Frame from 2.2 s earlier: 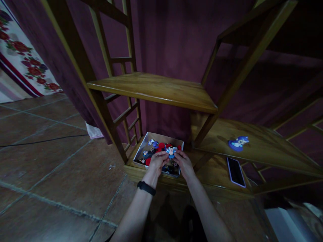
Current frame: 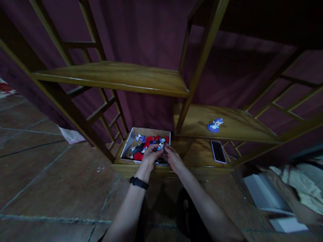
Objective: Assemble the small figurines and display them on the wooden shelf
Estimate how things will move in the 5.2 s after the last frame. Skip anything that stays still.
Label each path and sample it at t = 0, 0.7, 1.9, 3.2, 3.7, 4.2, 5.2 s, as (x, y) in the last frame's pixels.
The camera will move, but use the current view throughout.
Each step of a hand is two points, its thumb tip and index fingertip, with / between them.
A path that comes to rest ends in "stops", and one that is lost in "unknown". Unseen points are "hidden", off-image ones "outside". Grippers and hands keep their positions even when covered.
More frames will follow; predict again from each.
small blue and white figurine: (159, 147) (155, 145) (160, 148) (167, 146) (169, 147) (169, 148) (161, 147)
left hand: (165, 150)/(160, 146) (160, 148)/(155, 146) (160, 148)/(158, 148) (164, 154)/(166, 142) (164, 155)/(167, 143) (164, 156)/(168, 145) (159, 146)/(157, 146)

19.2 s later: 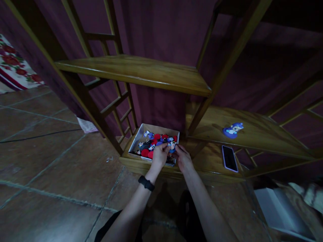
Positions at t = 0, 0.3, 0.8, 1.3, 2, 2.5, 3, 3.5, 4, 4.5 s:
small blue and white figurine: (172, 147) (173, 147) (175, 148) (176, 150) (171, 145) (169, 144) (166, 145) (166, 145) (168, 144) (170, 145)
left hand: (172, 146)/(173, 145) (172, 151)/(173, 143) (169, 156)/(175, 145) (170, 157)/(175, 146) (169, 149)/(166, 144) (167, 148)/(166, 145) (164, 147)/(165, 144) (165, 146)/(165, 144) (171, 149)/(168, 145) (168, 145)/(167, 145)

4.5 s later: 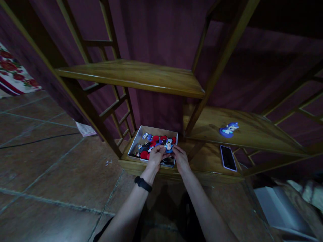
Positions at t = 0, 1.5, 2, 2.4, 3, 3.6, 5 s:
left hand: (167, 147)/(165, 147) (170, 148)/(169, 147) (172, 150)/(171, 149) (171, 147)/(171, 148) (170, 147)/(170, 149) (169, 147)/(168, 148) (168, 154)/(170, 144)

